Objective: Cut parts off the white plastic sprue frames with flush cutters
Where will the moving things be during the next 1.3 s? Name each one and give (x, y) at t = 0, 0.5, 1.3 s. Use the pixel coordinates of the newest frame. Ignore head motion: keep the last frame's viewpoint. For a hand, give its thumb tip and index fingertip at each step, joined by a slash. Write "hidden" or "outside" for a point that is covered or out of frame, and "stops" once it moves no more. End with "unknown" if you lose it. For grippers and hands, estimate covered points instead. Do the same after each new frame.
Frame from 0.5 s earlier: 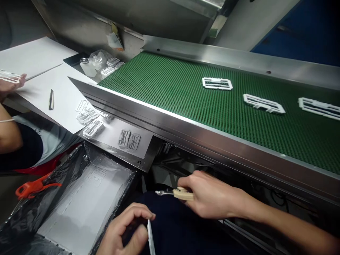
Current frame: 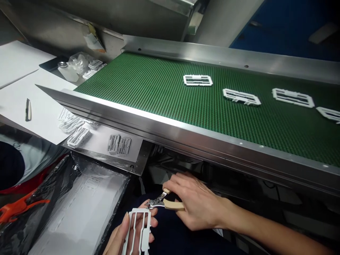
white plastic sprue frame: (137, 234) (139, 237) (134, 225)
left hand: (131, 209)/(145, 203) (133, 211)/(146, 206) (123, 201)/(132, 191)
right hand: (182, 208)/(169, 197) (182, 210)/(177, 205) (178, 206)/(173, 201)

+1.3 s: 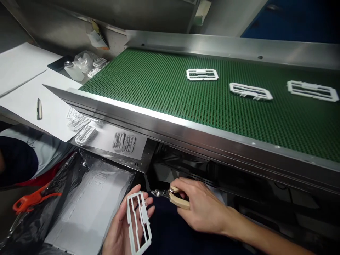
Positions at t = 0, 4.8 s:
flush cutters with beige handles: (171, 196) (137, 219)
right hand: (182, 206)/(178, 200) (144, 238)/(148, 233)

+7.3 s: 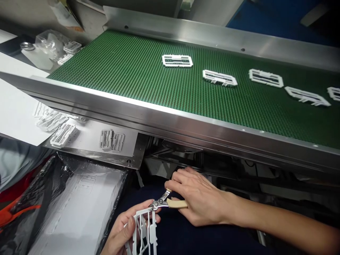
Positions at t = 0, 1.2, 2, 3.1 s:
flush cutters with beige handles: (168, 201) (170, 201) (162, 195) (152, 191)
white plastic sprue frame: (135, 239) (135, 232) (139, 221) (131, 205)
white plastic sprue frame: (146, 233) (149, 218) (148, 201) (140, 195)
left hand: (136, 214)/(152, 201) (136, 195)/(141, 187) (130, 187)/(138, 186) (118, 179)/(130, 174)
right hand: (180, 204)/(171, 195) (169, 210)/(176, 203) (154, 217)/(162, 205) (146, 190)/(141, 204)

